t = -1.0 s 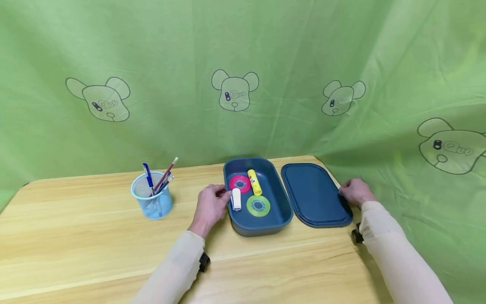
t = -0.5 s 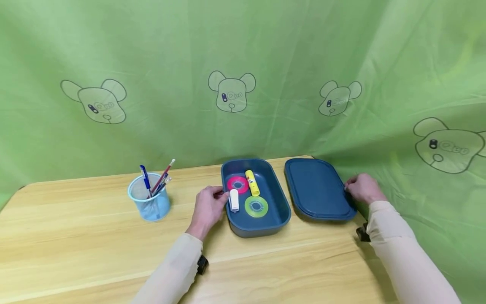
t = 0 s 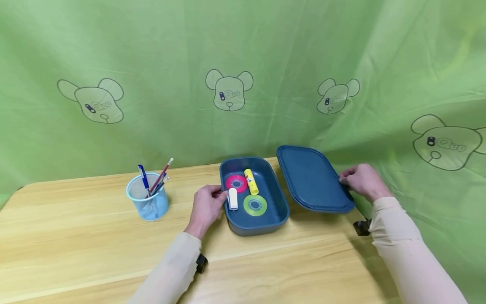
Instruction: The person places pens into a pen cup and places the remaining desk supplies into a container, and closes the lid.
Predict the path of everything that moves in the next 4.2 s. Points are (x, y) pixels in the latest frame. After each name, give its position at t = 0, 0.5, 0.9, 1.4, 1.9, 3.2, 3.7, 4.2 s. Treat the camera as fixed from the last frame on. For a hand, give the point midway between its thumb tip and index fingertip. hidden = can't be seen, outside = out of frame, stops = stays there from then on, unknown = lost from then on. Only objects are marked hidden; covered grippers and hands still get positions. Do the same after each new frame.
dark blue container lid: (314, 178) (290, 181) (275, 180) (264, 184) (260, 184) (262, 171) (258, 173) (257, 180)
left hand: (238, 189) (238, 189) (238, 190) (235, 181) (241, 179) (239, 170) (237, 170) (241, 181)
right hand: (349, 179) (327, 177) (314, 176) (303, 177) (300, 177) (299, 157) (296, 161) (293, 169)

